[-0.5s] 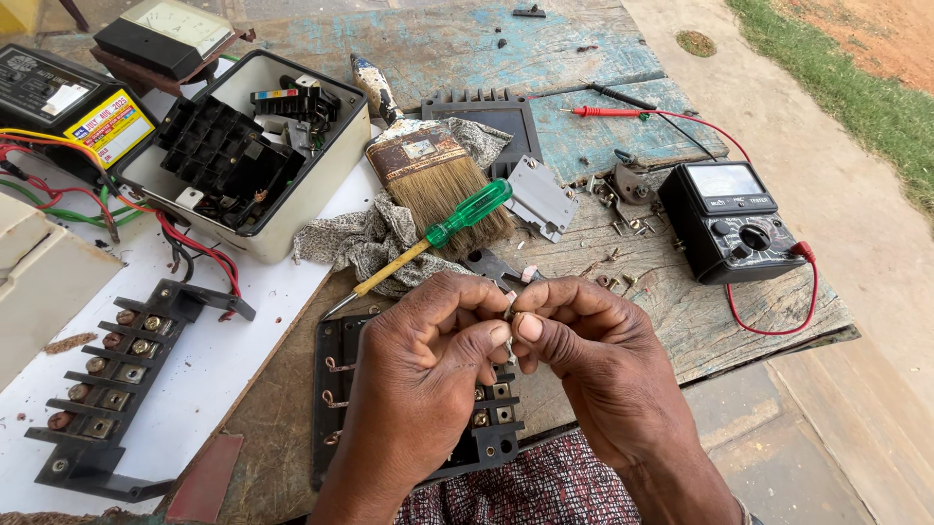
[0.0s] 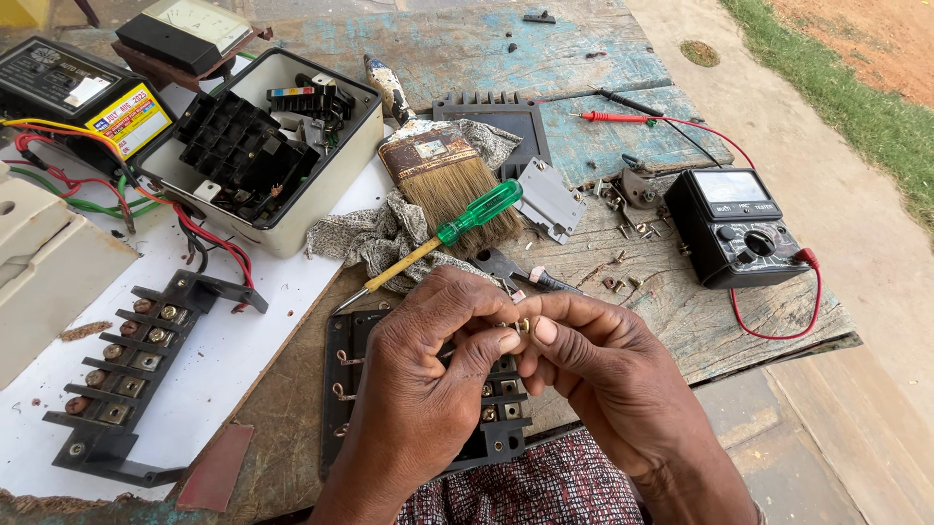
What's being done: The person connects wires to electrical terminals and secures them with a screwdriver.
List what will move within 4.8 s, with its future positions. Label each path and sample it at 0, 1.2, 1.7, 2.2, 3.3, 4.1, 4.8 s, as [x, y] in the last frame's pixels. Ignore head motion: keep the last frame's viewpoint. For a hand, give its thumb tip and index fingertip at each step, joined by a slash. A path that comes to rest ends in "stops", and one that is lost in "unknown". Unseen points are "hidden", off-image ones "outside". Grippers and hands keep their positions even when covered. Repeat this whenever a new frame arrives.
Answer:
left hand: [513, 331]/[511, 315] [500, 340]/[512, 320] [448, 328]/[459, 295] [456, 368]/[483, 329] [458, 365]/[483, 334] [481, 355]/[489, 326] [493, 360]/[503, 328]
right hand: [545, 323]/[516, 312] [533, 327]/[510, 325] [541, 310]/[535, 329] [519, 331]/[528, 368] [508, 336]/[515, 357] [505, 336]/[514, 356] [528, 258]/[539, 263]

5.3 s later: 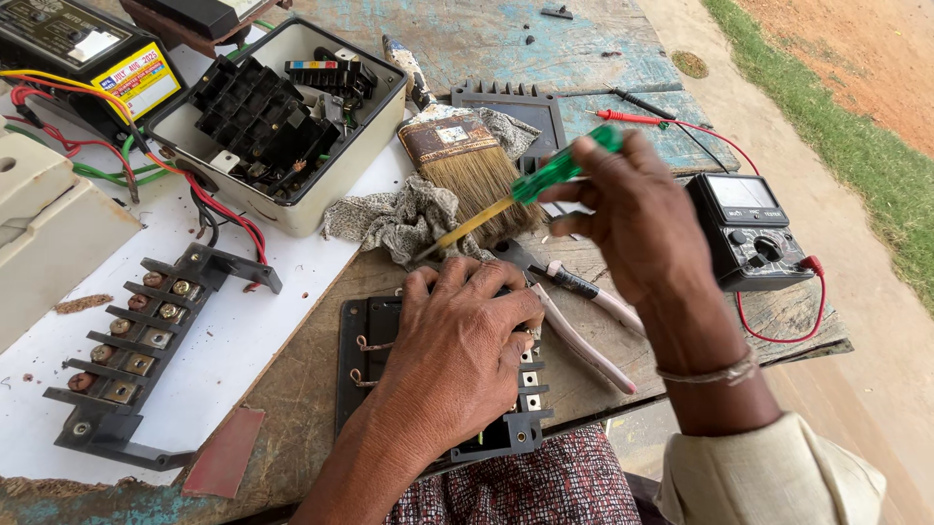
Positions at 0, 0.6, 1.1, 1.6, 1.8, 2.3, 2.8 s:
green-handled screwdriver: [517, 197] [682, 246] [654, 276] [628, 290] [592, 311] [661, 268] [706, 331]
left hand: [523, 346]/[529, 331] [516, 346]/[533, 326] [519, 347]/[533, 322] [510, 340]/[529, 325] [507, 341]/[532, 321] [506, 342]/[532, 307] [513, 471]/[546, 298]
right hand: [588, 141]/[578, 151] [811, 189]/[845, 137] [724, 255]/[788, 171] [639, 270]/[749, 147] [608, 282]/[617, 227] [740, 212]/[762, 188] [666, 288]/[642, 256]

